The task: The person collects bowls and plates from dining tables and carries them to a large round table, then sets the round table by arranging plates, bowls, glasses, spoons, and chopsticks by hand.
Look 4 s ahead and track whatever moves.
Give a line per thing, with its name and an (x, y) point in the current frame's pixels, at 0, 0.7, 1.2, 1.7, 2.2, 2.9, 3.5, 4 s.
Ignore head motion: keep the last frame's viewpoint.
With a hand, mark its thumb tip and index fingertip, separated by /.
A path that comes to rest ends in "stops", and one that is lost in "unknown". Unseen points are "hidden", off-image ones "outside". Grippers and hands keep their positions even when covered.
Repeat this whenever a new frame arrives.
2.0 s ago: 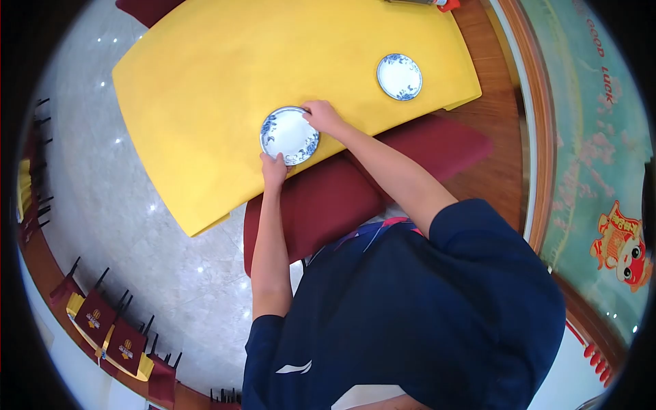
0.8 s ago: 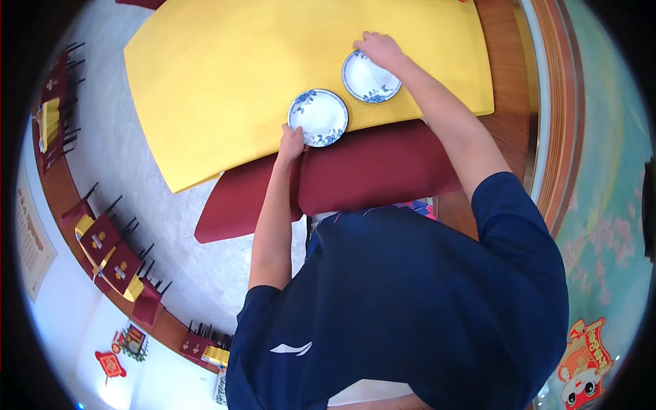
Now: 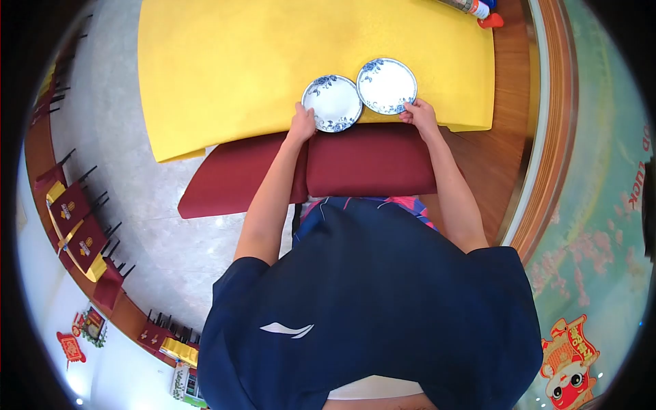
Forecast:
blue floral plate: (386, 86) (341, 101) (338, 102) (337, 105) (247, 208) (170, 244) (113, 248) (75, 225)
left hand: (312, 108)/(305, 109) (321, 104)/(307, 107) (323, 104)/(306, 109) (314, 103)/(307, 106) (221, 235)/(220, 225) (162, 266)/(166, 260) (113, 260)/(116, 256) (73, 235)/(76, 232)
right hand: (405, 102)/(405, 106) (360, 110)/(365, 115) (348, 82)/(355, 81) (353, 85)/(355, 82) (237, 199)/(232, 188) (157, 233)/(156, 227) (102, 245)/(102, 242) (69, 219)/(69, 216)

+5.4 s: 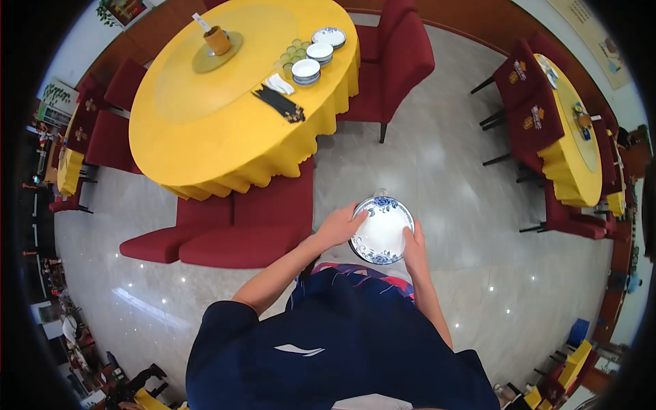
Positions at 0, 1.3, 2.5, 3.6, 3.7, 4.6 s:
blue floral plate: (381, 231) (332, 31) (325, 37) stops
left hand: (365, 213)/(357, 207) (320, 26)/(318, 26) (309, 21)/(304, 23) (392, 255)/(398, 248) (396, 267)/(401, 260) (415, 300)/(417, 291)
right hand: (407, 228)/(406, 216) (344, 27)/(345, 26) (355, 32)/(360, 37) (401, 125)/(403, 128) (393, 134)/(393, 138) (362, 208)/(363, 208)

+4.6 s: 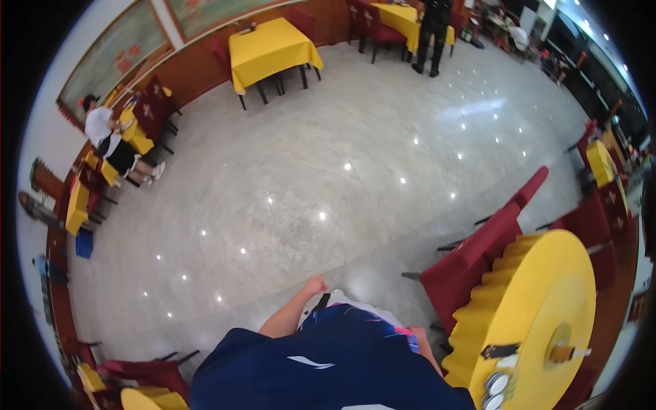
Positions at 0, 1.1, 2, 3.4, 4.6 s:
blue floral plate: (492, 404) (492, 404) (492, 404) outside (536, 285)
left hand: (323, 277)/(325, 285) (374, 254)/(371, 260) (413, 294)/(407, 298) (501, 322)/(497, 327) (536, 273)/(531, 275)
right hand: (406, 327)/(403, 327) (384, 371)/(382, 370) (408, 391)/(399, 390) outside (522, 329)/(517, 324)

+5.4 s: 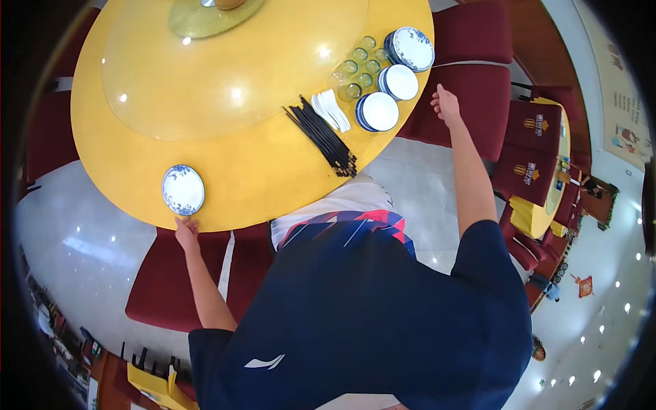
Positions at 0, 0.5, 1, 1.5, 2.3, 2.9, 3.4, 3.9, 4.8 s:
blue floral plate: hidden (408, 49) (415, 47) (299, 138) (267, 171) (266, 171) (258, 175) stops
small white bowl with blue rim: (380, 112) (380, 112) (380, 112) (380, 112) (380, 112) (379, 112) (295, 149) (203, 196) (180, 189)
left hand: (176, 216)/(191, 217) (270, 224)/(281, 225) (287, 188)/(292, 187) (271, 190)/(282, 190) (256, 189)/(264, 193) (251, 193)/(261, 209) (271, 185)/(280, 197) (202, 209)/(214, 217) (179, 199)/(189, 210)
right hand: (438, 84)/(434, 96) (424, 60)/(429, 71) (436, 60)/(438, 69) (325, 154)/(329, 166) (298, 188)/(306, 192) (387, 123)/(387, 133) (311, 156)/(314, 166) (270, 189)/(280, 196) (404, 103)/(401, 115)

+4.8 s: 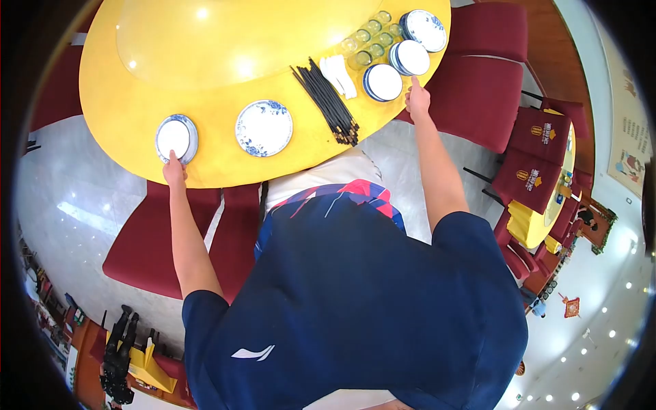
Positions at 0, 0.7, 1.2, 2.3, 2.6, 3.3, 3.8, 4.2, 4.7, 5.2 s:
small white bowl with blue rim: (384, 82) (378, 82) (276, 123) (271, 126) stops
small clear drinking glass: (360, 59) (360, 59) (360, 59) (360, 59) (310, 109) (171, 144) (171, 135) stops
small clear drinking glass: (348, 45) (348, 45) (348, 45) (348, 45) (348, 45) (348, 45) (348, 45) (349, 44) (310, 72) (268, 125)
left hand: (171, 149)/(179, 162) (222, 158)/(233, 171) (256, 149)/(260, 160) (255, 160)/(259, 175) (269, 160)/(258, 148) (181, 144)/(162, 142) (179, 137)/(162, 135) stops
right hand: (413, 76)/(409, 88) (386, 91)/(387, 105) (288, 123)/(297, 130) (359, 68)/(368, 51) (305, 122)/(313, 98) (298, 150)/(303, 129) (347, 67)/(353, 50) (347, 51)/(347, 33) (305, 81)/(315, 63) (273, 138)/(274, 118)

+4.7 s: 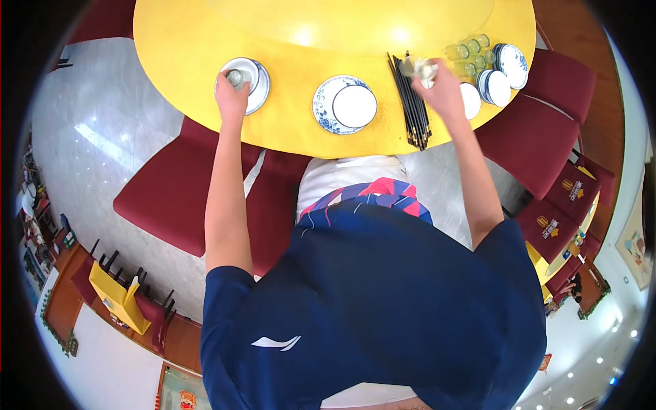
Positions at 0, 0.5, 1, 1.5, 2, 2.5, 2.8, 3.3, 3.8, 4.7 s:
small clear drinking glass: (418, 70) (353, 104) stops
white ceramic spoon: hidden hidden hidden (431, 81) (427, 76) (358, 93) (329, 88) (250, 86) stops
left hand: (247, 82)/(229, 72) (250, 79)/(228, 71) (249, 77)/(224, 73) (294, 127)/(288, 118) (316, 126)/(316, 121) (362, 112)/(361, 111) (343, 111)/(342, 113) (254, 107)/(249, 110) (242, 101)/(237, 104) (247, 130)/(247, 131)
right hand: (415, 78)/(429, 64) (358, 120)/(365, 100) (408, 110)/(417, 106) (431, 99)/(438, 100) (428, 96)/(431, 97) (373, 121)/(366, 123) (378, 115)/(378, 117) (428, 94)/(434, 93) stops

